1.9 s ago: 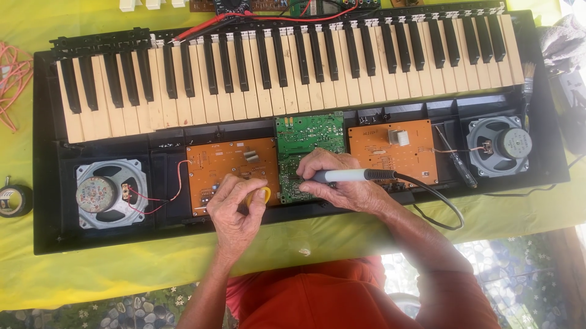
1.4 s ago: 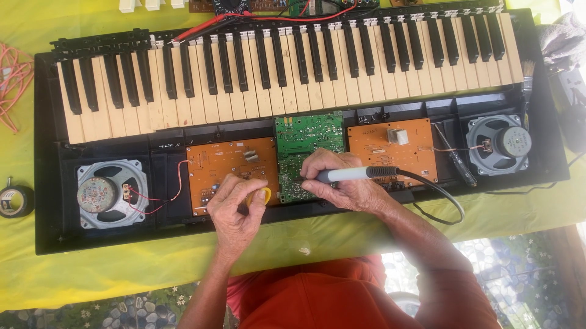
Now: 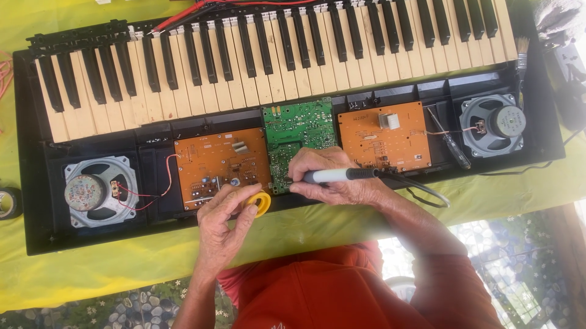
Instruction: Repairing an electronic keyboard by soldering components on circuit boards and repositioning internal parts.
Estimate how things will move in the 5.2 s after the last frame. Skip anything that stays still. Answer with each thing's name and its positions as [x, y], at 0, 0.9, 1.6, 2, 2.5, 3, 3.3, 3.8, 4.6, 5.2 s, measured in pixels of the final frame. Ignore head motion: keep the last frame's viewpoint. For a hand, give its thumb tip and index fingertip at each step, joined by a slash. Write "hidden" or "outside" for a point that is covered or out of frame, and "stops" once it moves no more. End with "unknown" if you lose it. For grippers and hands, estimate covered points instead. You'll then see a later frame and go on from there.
grey and black soldering iron: [331, 175] [335, 167] [332, 166] [334, 163] [334, 162] [335, 162] [334, 161] [332, 163] [337, 160] [336, 160]
right hand: [291, 189]/[299, 181] [295, 177]/[300, 174] [296, 176]/[299, 173] [295, 175]/[301, 171] [296, 173]/[301, 171] [296, 173]/[300, 169] [296, 173]/[300, 169] stops

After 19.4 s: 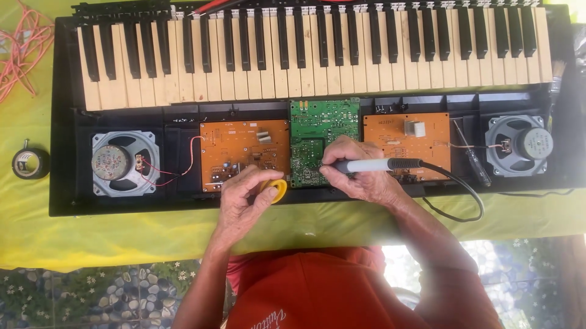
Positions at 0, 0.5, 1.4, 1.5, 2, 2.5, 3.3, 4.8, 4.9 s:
grey and black soldering iron: [368, 165] [366, 163] [365, 166] [365, 165] [364, 166] [363, 167] [363, 169] [376, 181] [378, 180]
right hand: [322, 165]/[325, 161] [320, 166]/[322, 160] [319, 166]/[323, 162] [321, 165]/[324, 160] [319, 166]/[322, 162] [319, 167]/[321, 164] [316, 169]/[320, 166] [321, 169]/[335, 176] [323, 167]/[337, 176]

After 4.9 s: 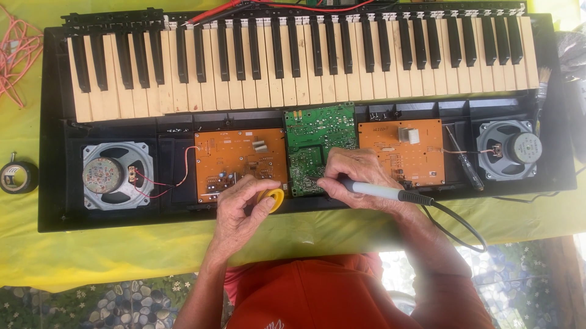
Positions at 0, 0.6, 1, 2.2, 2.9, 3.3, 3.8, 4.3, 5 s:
grey and black soldering iron: [375, 190] [378, 185] [376, 183] [393, 186] stops
small yellow solder spool: [271, 200] [272, 200] [279, 195] [281, 194] stops
right hand: [320, 178]/[334, 187] [322, 173]/[336, 182] [322, 172]/[336, 181] [337, 177]/[347, 176] stops

